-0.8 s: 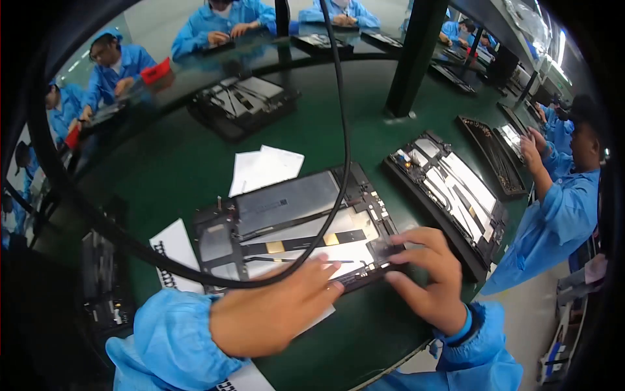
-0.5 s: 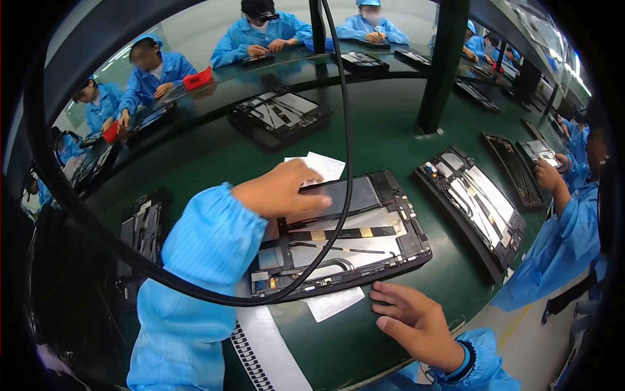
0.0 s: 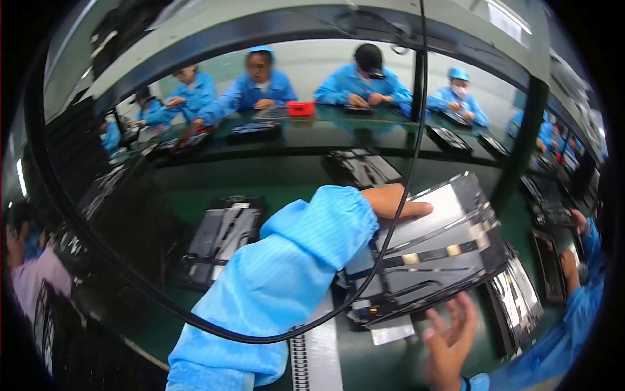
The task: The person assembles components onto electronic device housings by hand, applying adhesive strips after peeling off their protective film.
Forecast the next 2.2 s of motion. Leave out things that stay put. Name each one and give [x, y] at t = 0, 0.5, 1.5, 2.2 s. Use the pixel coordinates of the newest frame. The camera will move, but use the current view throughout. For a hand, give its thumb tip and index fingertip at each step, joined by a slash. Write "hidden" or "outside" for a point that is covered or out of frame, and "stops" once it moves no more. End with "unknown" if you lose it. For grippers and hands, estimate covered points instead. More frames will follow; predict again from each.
black device housing with silver panels and ribbon cables: [425, 252] [224, 219] [211, 231] [211, 231]
black device housing with silver panels and ribbon cables: [366, 168] [366, 168] [366, 168] [323, 174]
left hand: [431, 209]/[401, 215] [200, 178]/[199, 191] [311, 180]/[298, 177] [313, 193]/[307, 194]
right hand: [429, 329]/[458, 293] [254, 221]/[258, 217] [336, 209]/[339, 212] [340, 181]/[342, 187]

